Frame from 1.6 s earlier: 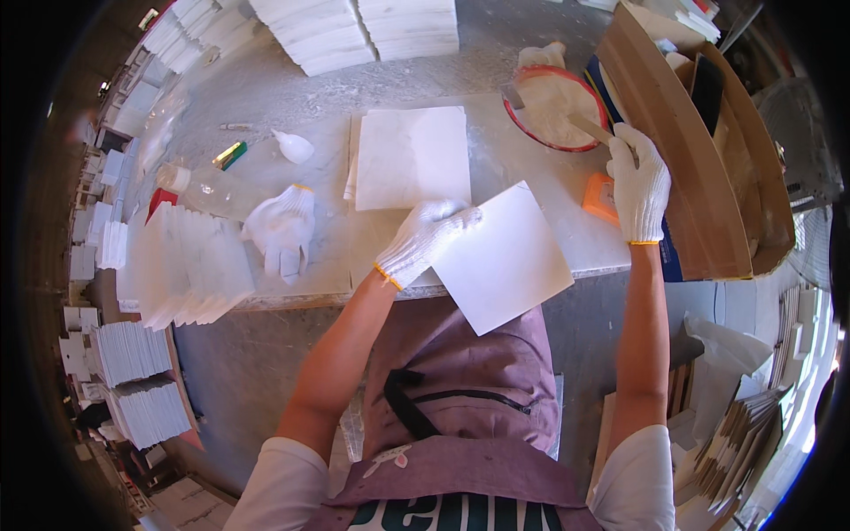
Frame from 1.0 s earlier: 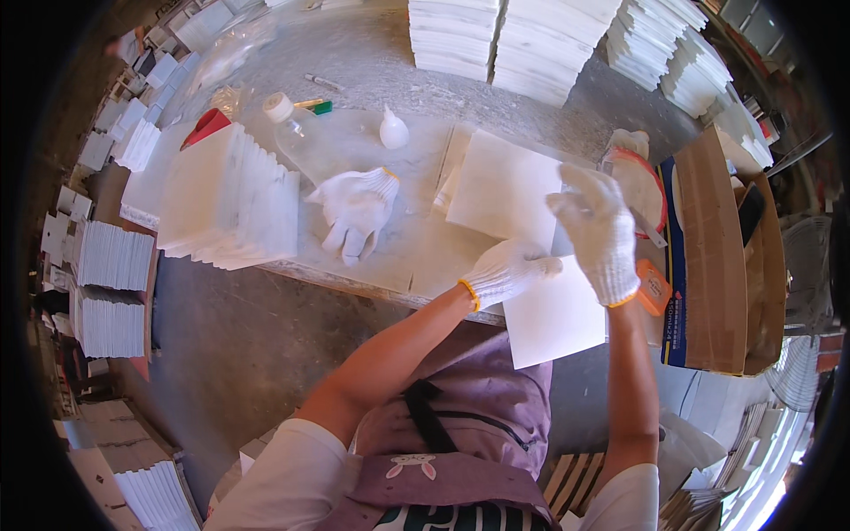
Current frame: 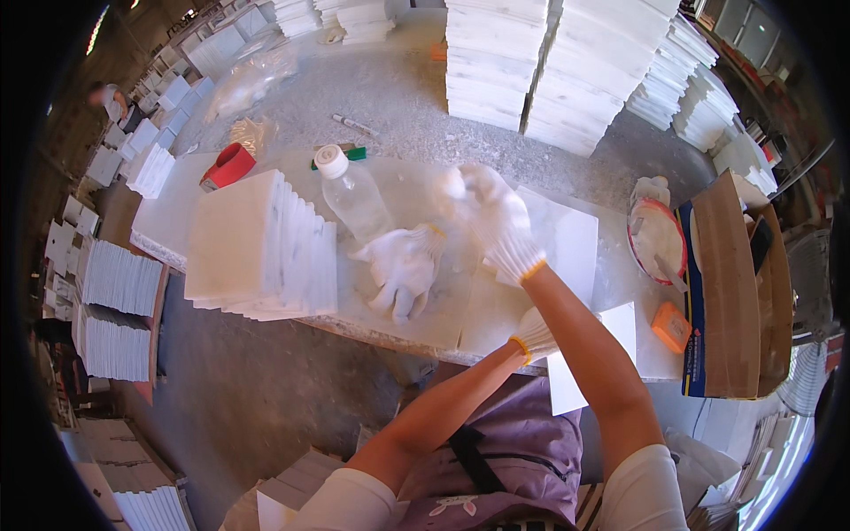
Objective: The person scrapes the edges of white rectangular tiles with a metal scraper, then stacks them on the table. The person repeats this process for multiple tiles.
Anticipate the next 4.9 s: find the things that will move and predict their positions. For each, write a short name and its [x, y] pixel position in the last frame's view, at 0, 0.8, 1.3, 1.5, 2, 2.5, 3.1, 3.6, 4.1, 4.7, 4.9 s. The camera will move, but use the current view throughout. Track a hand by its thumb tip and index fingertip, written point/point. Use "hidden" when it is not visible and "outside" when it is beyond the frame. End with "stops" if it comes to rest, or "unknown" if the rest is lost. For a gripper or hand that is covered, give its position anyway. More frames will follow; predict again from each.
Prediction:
white square marble tile: [584, 361] [594, 370] [592, 370] [592, 370] [591, 371] [591, 371] [592, 371] [592, 372] [588, 378] [595, 381] [596, 382]
small white squeeze bottle: [453, 189] [649, 367] [647, 345] [647, 343] [648, 341] [650, 340] [652, 339] [668, 322] [602, 227] [467, 187] [466, 191]
left hand: [578, 327]/[587, 323] [596, 327]/[583, 335] [594, 325]/[581, 332] [594, 326]/[582, 331] [594, 327]/[583, 333] [595, 328]/[582, 332] [595, 327]/[582, 331] [595, 327]/[583, 334] [594, 333]/[585, 336] [579, 336]/[580, 333] [578, 335]/[579, 332]
right hand: [467, 192]/[478, 185] [671, 381]/[671, 361] [671, 349]/[666, 334] [669, 346]/[664, 332] [668, 342]/[663, 328] [669, 339]/[664, 327] [670, 339]/[666, 326] [682, 338]/[670, 318] [601, 253]/[580, 231] [465, 189]/[473, 180] [482, 207]/[465, 187]

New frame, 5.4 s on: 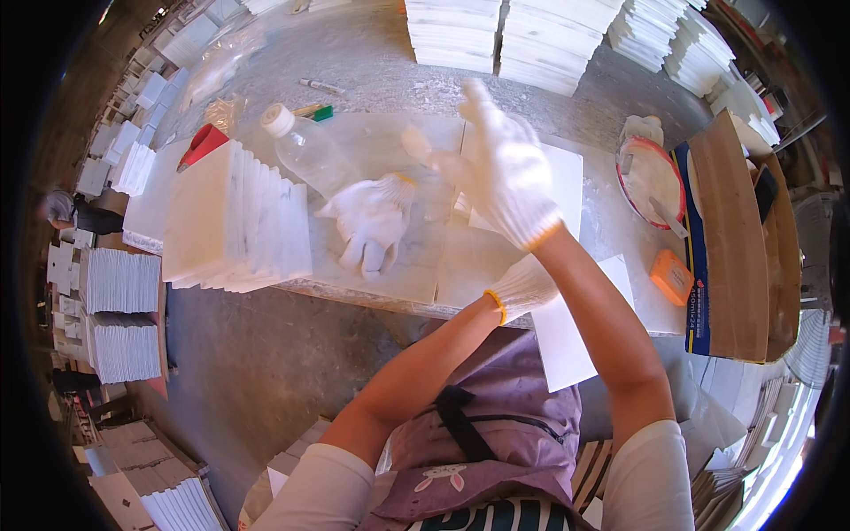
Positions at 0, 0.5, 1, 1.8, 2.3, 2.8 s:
white square marble tile: [578, 327] [582, 328] [569, 292] [538, 214] [514, 224] [516, 229]
left hand: [564, 277]/[565, 269] [584, 279]/[575, 289] [592, 201]/[582, 206] [538, 200]/[531, 175] [519, 204]/[518, 173] [514, 209]/[513, 182]
right hand: [453, 154]/[479, 90] [628, 337]/[631, 307] [594, 321]/[581, 294] [564, 240]/[553, 226] [534, 272]/[518, 289] [568, 330]/[550, 322]

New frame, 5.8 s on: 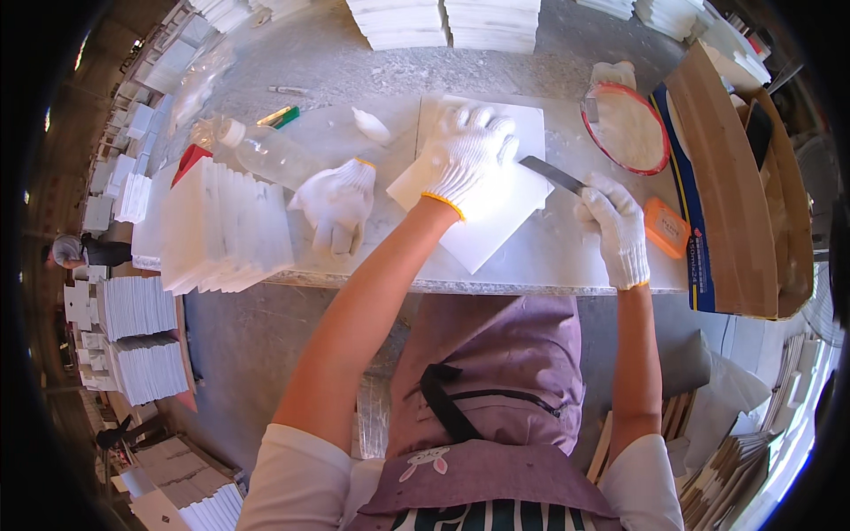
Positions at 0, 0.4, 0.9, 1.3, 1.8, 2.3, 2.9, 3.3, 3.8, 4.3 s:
flat metal scraper blade: [554, 175] [532, 173] [528, 174] [531, 174] [525, 183] [526, 170] [528, 178] [526, 179] [528, 175] [527, 184]
right hand: [592, 191]/[586, 183] [568, 177]/[559, 169] [559, 179]/[550, 167] [561, 183]/[554, 172] [562, 191]/[556, 181] [558, 178]/[552, 171] [562, 187]/[557, 177] stops

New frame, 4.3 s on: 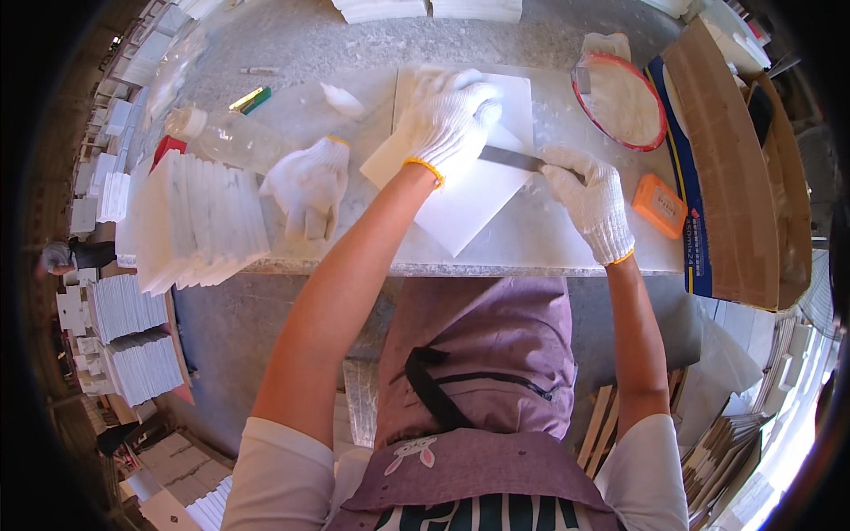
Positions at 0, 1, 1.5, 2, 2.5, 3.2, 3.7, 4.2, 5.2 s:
flat metal scraper blade: [514, 159] [584, 187] [547, 258] [538, 254] [533, 274] [538, 261] [546, 257] [546, 259] [555, 262]
flat metal scraper blade: [583, 80] [583, 80] [583, 80] [583, 80] [581, 74] [562, 253] [581, 241] [554, 250] [562, 256]
left hand: [493, 108]/[494, 95] [490, 113]/[491, 88] [509, 262]/[512, 241] [502, 270]/[505, 254] [506, 293]/[509, 280] [520, 280]/[519, 272] [524, 274]/[525, 269] [523, 270]/[525, 267] [517, 282]/[537, 266]
right hand: [551, 168]/[545, 157] [610, 221]/[601, 205] [587, 250]/[577, 234] [609, 187]/[608, 165] [579, 75]/[581, 70] [579, 279]/[584, 259] [582, 278]/[588, 249] [563, 281]/[565, 256] [572, 286]/[574, 261]

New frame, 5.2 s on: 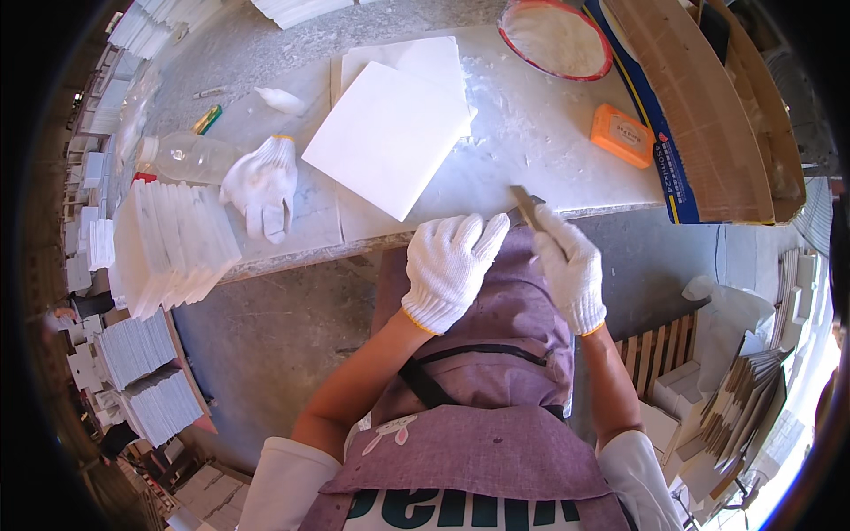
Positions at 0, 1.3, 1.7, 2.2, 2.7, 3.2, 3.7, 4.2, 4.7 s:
flat metal scraper blade: [518, 214] [514, 220] [519, 219] [515, 217] [524, 249] hidden hidden hidden [488, 210]
flat metal scraper blade: [529, 208] [534, 209] [535, 216] [547, 230] [499, 249] [469, 339] [481, 336] [512, 267] [537, 207]
left hand: [483, 242]/[499, 221] [483, 245]/[500, 229] [487, 244]/[501, 229] [482, 243]/[497, 228] [493, 290]/[509, 274] [482, 288]/[488, 251] [475, 272]/[476, 254] [464, 270]/[466, 251] [463, 224]/[453, 198]
right hand: [543, 237]/[542, 211] [551, 236]/[545, 224] [554, 243]/[551, 222] [555, 257]/[545, 237] [520, 262]/[508, 255] [496, 327]/[484, 317] [507, 320]/[492, 312] [518, 289]/[508, 276] [551, 238]/[555, 212]

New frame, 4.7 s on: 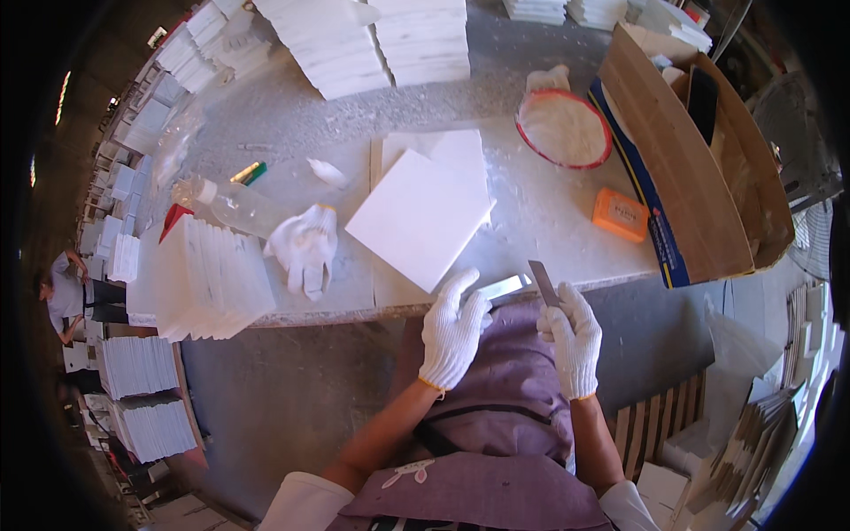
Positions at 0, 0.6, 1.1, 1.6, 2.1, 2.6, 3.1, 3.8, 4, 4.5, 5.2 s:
flat metal scraper blade: [502, 287] [507, 294] [504, 292] [506, 290] [516, 339] [509, 311] [507, 322] [552, 275] [543, 278] [611, 197] [602, 144]
flat metal scraper blade: [545, 284] [536, 284] [535, 288] [551, 266] [580, 145] [577, 153] stops
left hand: [480, 298]/[472, 276] [490, 309]/[485, 295] [490, 318]/[497, 309] [488, 322]/[498, 308] [495, 366]/[503, 353] [482, 341]/[480, 323] [490, 339]/[490, 320] [502, 355]/[504, 343] [496, 359]/[498, 350] [513, 371]/[506, 370] [503, 377]/[499, 372]
right hand: [557, 311]/[561, 288] [542, 314]/[543, 291] [555, 314]/[553, 292] [573, 288]/[569, 266] [594, 148]/[587, 136] [542, 324]/[540, 302] [513, 329]/[501, 309] [548, 296]/[537, 279] [541, 298]/[534, 277] [614, 224]/[613, 190] [608, 143]/[602, 135]

